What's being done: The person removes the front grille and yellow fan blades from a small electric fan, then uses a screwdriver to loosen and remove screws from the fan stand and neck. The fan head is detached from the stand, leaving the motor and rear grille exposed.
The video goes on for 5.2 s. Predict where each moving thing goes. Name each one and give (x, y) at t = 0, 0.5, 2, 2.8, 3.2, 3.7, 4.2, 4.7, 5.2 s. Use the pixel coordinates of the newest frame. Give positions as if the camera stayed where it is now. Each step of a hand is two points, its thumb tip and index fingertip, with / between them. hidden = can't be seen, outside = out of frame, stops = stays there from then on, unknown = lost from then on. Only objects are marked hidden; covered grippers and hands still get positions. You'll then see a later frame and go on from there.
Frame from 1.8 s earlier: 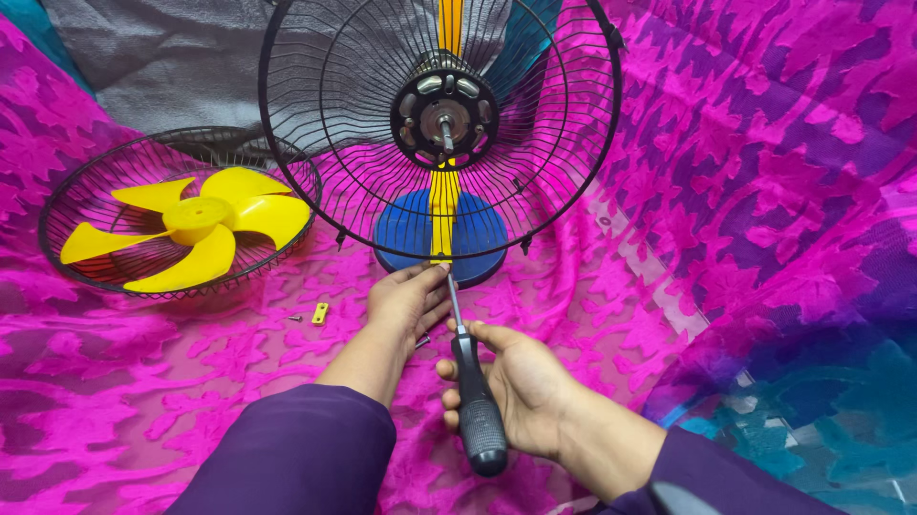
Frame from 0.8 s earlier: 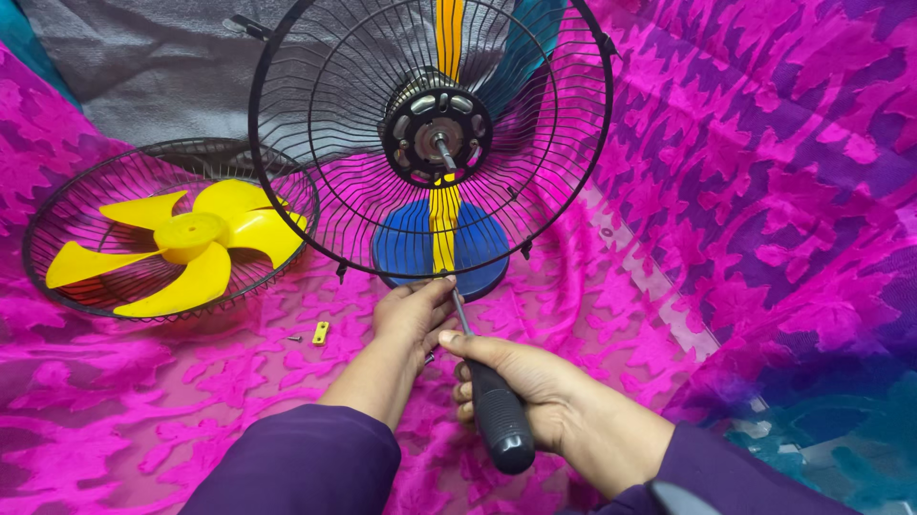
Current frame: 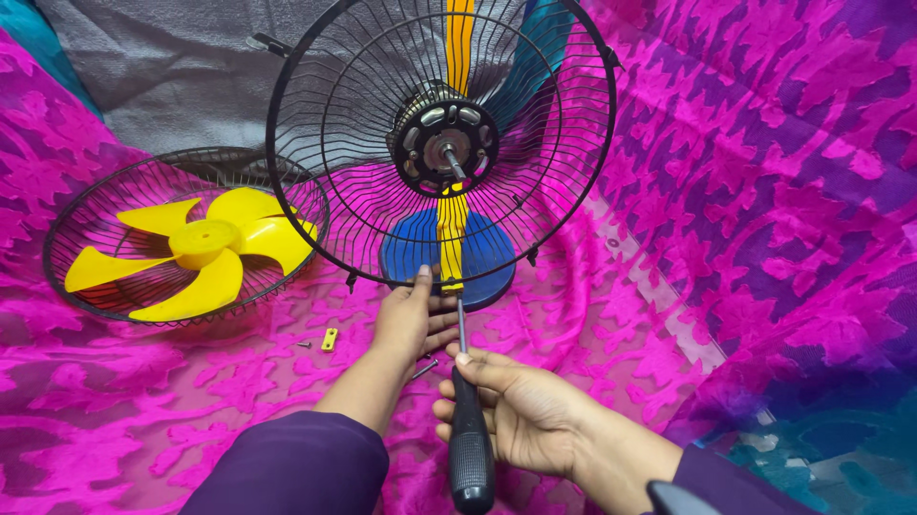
black-handled screwdriver: (466, 396) (495, 391) (509, 395) (513, 386) (541, 352) (546, 355) (541, 365) (534, 350) (536, 354)
left hand: (423, 267)/(443, 277) (425, 270)/(443, 283) (423, 274)/(440, 283) (428, 274)/(445, 285) (450, 295)/(448, 291) (445, 293)/(447, 290) (446, 298)/(443, 292) stops
right hand: (465, 358)/(456, 359) (492, 351)/(459, 351) (473, 380)/(479, 363) (501, 355)/(487, 367) (517, 350)/(514, 342) (527, 347)/(518, 351) (519, 377)/(515, 347) (488, 345)/(487, 304) (456, 347)/(459, 286)

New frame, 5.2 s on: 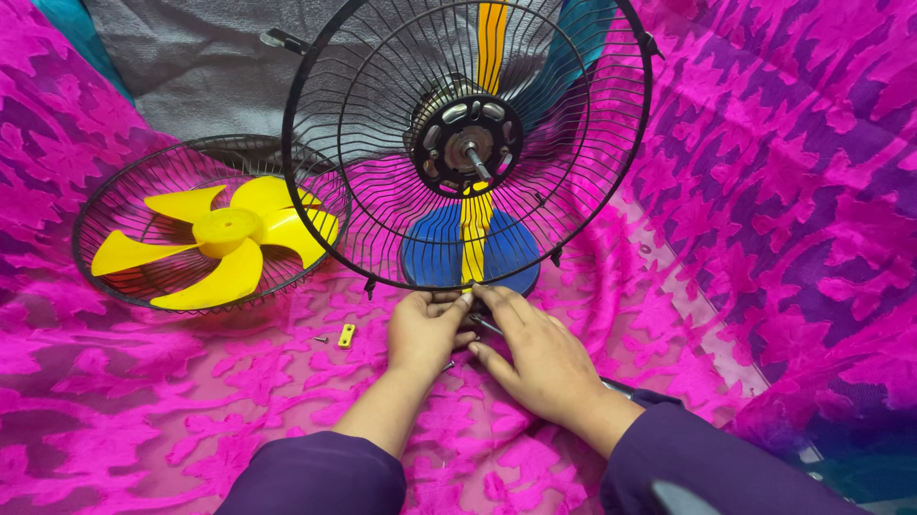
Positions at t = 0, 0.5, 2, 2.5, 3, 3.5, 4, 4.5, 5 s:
right hand: (478, 351)/(484, 288) (478, 354)/(488, 286) (509, 344)/(516, 269) (497, 337)/(484, 268) (498, 337)/(481, 266) (495, 334)/(481, 268) stops

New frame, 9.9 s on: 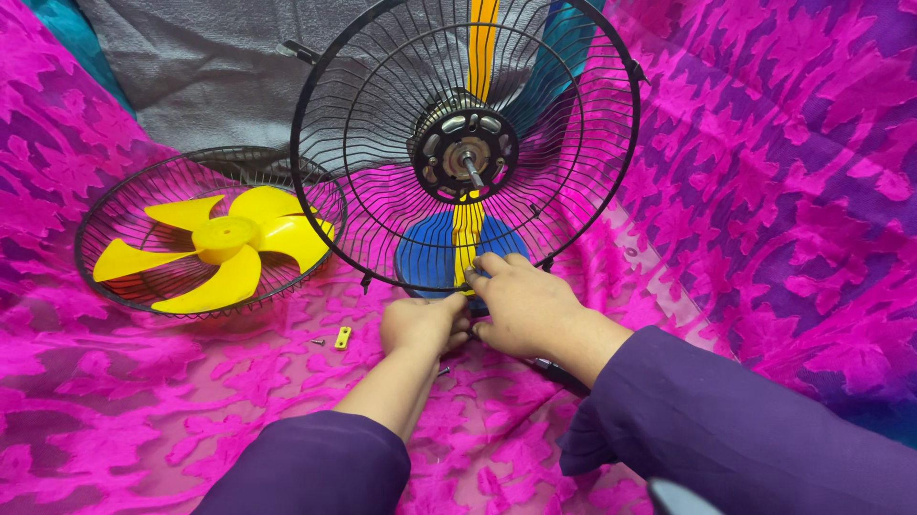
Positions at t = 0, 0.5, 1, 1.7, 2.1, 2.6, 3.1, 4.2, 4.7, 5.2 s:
fan head with black rear grille: (466, 156) (467, 155) (465, 153) (468, 155) (467, 156) (465, 155) (466, 157) (490, 157) stops
left hand: (463, 298)/(458, 309) (458, 296)/(462, 304) (455, 293)/(463, 304) (465, 298)/(462, 316) (456, 301)/(467, 307) (464, 296)/(469, 311) (457, 297)/(471, 313) (458, 297)/(473, 315) (460, 294)/(465, 312) (447, 301)/(446, 322)

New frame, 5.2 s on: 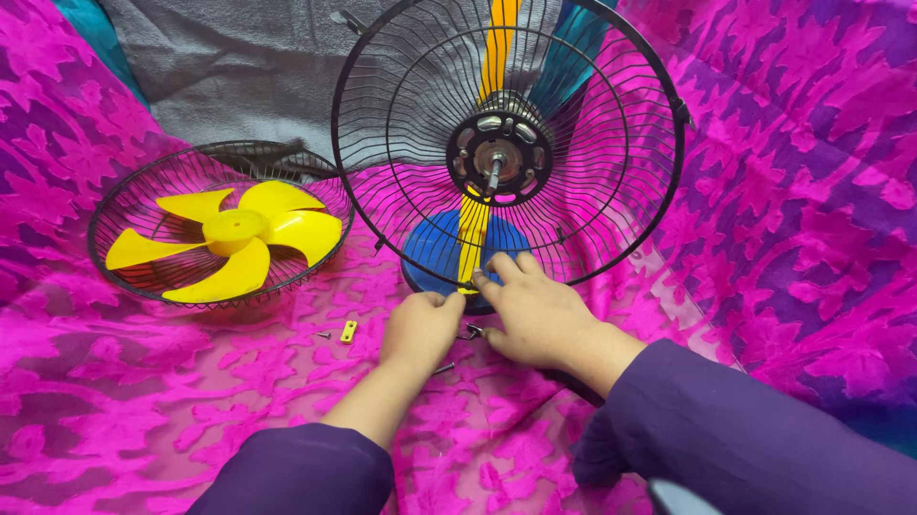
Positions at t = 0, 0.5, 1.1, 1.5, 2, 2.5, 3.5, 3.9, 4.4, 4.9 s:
black-handled screwdriver: (553, 372) (553, 372) (553, 372) (553, 372) (553, 372) (555, 354) (545, 370) (538, 389) (531, 382) (539, 375)
fan head with black rear grille: (497, 159) (483, 157) (475, 151) (480, 152) (475, 148) (474, 146) (470, 146) stops
left hand: (454, 300)/(452, 321) (408, 328)/(386, 296) (435, 277)/(435, 280) (438, 270)/(440, 264) (441, 267)/(446, 273) (458, 283)/(445, 261) (470, 289)/(452, 278) (464, 288)/(453, 279) (463, 295)/(452, 276) (464, 293)/(447, 274)
right hand: (490, 337)/(481, 276) (487, 339)/(476, 274) (500, 302)/(495, 293) (483, 296)/(472, 300) (479, 293)/(473, 299) (525, 358)/(515, 321) (536, 365)/(522, 355) (531, 367)/(513, 369) (530, 355)/(513, 370) (539, 347)/(512, 358)

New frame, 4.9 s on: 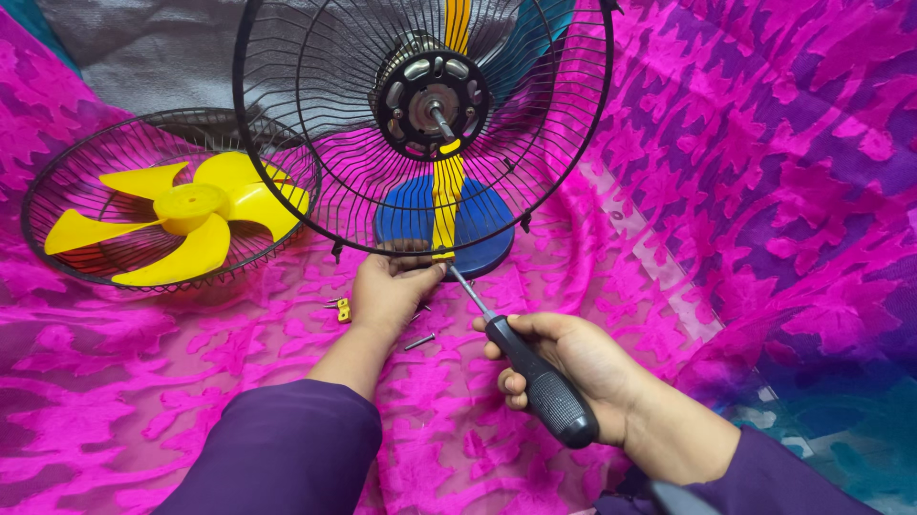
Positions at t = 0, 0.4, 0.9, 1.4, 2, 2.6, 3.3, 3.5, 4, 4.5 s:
black-handled screwdriver: (516, 348) (511, 353) (503, 359) (485, 364) (506, 346) (505, 349) (503, 345) (503, 349) (530, 311) (527, 329)
left hand: (440, 266)/(422, 247) (441, 264)/(427, 253) (441, 263)/(426, 253) (434, 258)/(434, 255) (435, 257)/(435, 253) (435, 255)/(436, 253) (438, 257)/(436, 257) (438, 256)/(436, 256) (431, 257)/(432, 252) (428, 251)/(431, 249)
right hand: (516, 319)/(489, 331) (512, 323)/(479, 332) (510, 330)/(485, 343) (483, 348)/(472, 345) (501, 312)/(468, 321) (487, 318)/(485, 321) (490, 318)/(485, 314) (485, 324)/(485, 314) (524, 332)/(500, 279) (483, 292)/(482, 282)

